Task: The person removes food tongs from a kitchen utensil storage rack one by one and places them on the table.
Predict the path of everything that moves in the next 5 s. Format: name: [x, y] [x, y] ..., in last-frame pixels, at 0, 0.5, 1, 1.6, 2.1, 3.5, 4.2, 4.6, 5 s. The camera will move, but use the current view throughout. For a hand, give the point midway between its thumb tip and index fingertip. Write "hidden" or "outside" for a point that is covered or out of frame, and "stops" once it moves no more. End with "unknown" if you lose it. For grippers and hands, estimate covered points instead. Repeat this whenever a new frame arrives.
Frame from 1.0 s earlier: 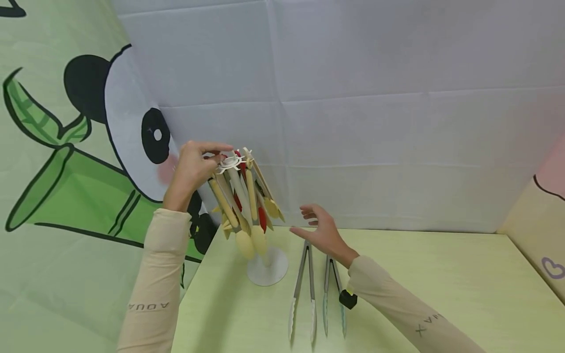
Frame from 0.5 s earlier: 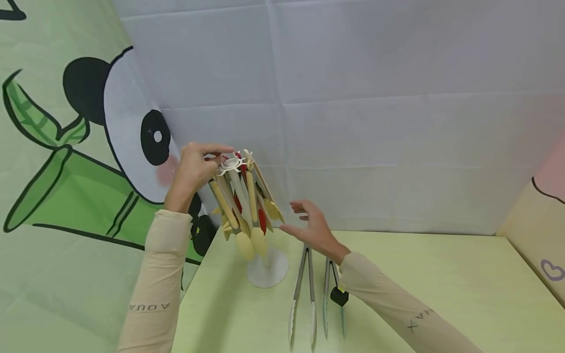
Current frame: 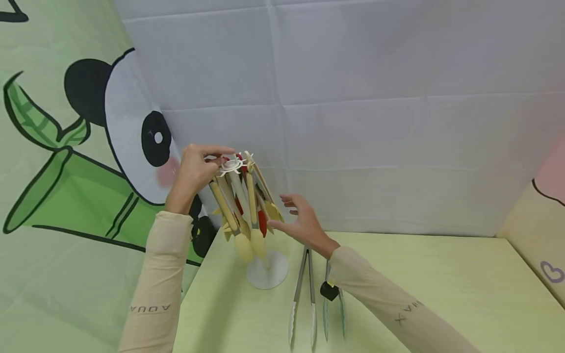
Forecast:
yellow-tipped steel tongs: [254, 210] [254, 210] [248, 213] [247, 212] [250, 212] [260, 218] [273, 223] [276, 226] [284, 230]
right hand: [267, 209] [256, 207] [244, 207] [242, 208] [245, 208] [254, 213] [266, 219] [270, 222] [278, 225]

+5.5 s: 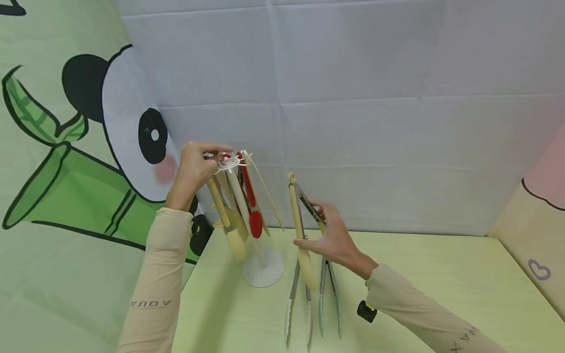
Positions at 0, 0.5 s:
yellow-tipped steel tongs: [299, 227] [321, 224]
right hand: [294, 221] [316, 217]

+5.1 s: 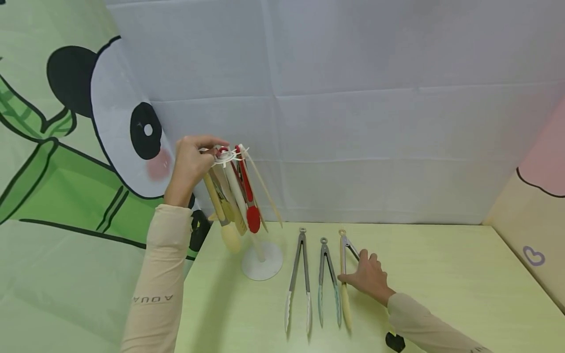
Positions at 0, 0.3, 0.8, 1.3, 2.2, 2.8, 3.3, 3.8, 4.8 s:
yellow-tipped steel tongs: [344, 274] [345, 276] [344, 278] [345, 284] [348, 281] [344, 289] stops
right hand: [340, 266] [340, 270] [340, 272] [341, 277] [344, 274] [333, 240] [316, 223] [298, 211] [274, 202]

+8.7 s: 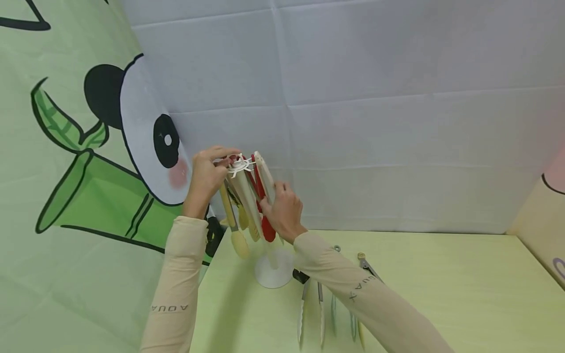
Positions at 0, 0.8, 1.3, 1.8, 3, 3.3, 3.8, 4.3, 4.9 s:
cream plastic tongs: [272, 194] [296, 191] [317, 197] [333, 206] [383, 222] [395, 227] [409, 237] [418, 252] [429, 273]
left hand: [226, 156] [232, 154] [229, 154] [228, 156] [231, 154] [238, 153] stops
right hand: [262, 193] [283, 188] [301, 191] [317, 199] [364, 214] [375, 216] [389, 224] [398, 235] [408, 256]

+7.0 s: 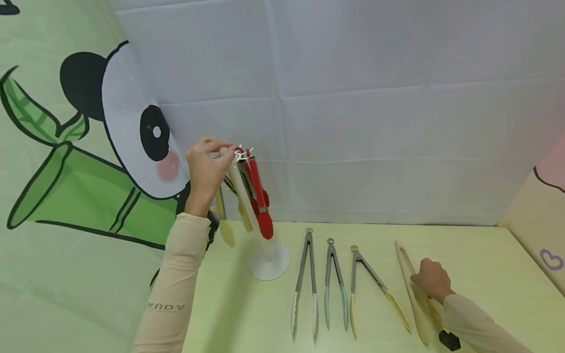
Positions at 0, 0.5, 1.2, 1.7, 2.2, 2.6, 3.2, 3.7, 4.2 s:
right hand: [410, 278] [410, 279] [399, 252] [375, 230] [355, 209] [344, 200] [321, 193] [298, 184] [277, 187]

